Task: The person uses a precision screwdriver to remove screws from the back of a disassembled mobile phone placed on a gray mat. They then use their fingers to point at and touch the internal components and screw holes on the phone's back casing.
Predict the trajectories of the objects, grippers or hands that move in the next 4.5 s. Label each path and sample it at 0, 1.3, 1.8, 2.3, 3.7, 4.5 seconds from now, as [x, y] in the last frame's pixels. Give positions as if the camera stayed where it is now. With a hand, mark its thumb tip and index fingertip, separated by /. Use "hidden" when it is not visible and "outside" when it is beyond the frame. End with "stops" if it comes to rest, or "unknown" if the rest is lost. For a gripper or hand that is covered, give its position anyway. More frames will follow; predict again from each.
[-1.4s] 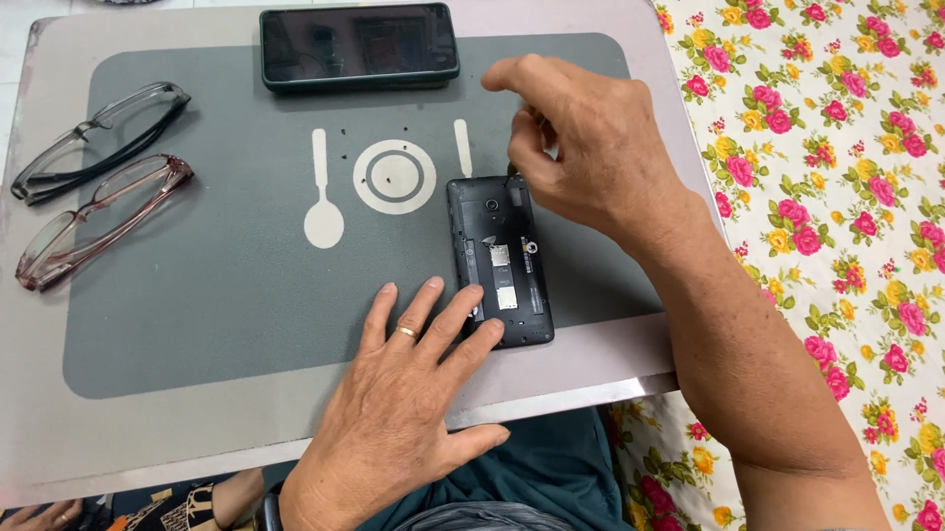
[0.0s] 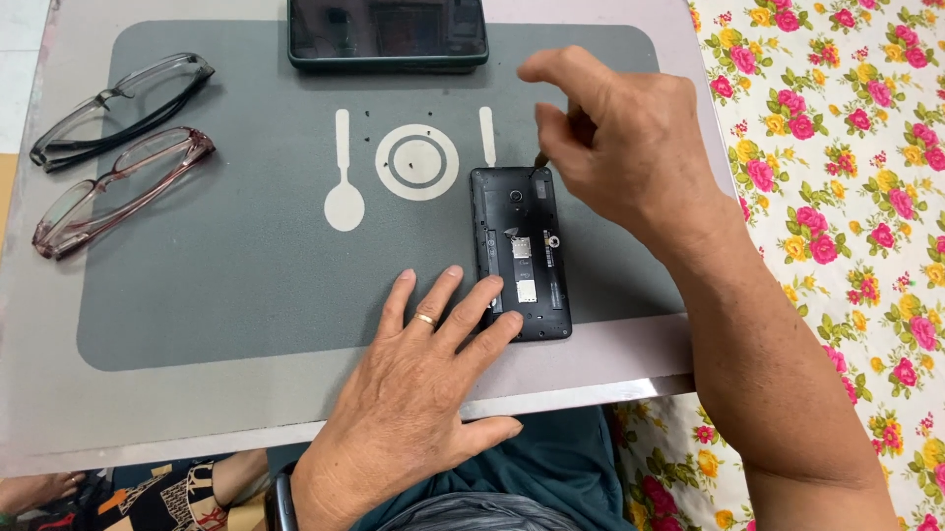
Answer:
right hand: [558, 104]/[528, 78] [541, 115]/[518, 84] [554, 94]/[537, 85] [542, 118]/[517, 82] [567, 139]/[520, 67] [566, 148]/[521, 78]

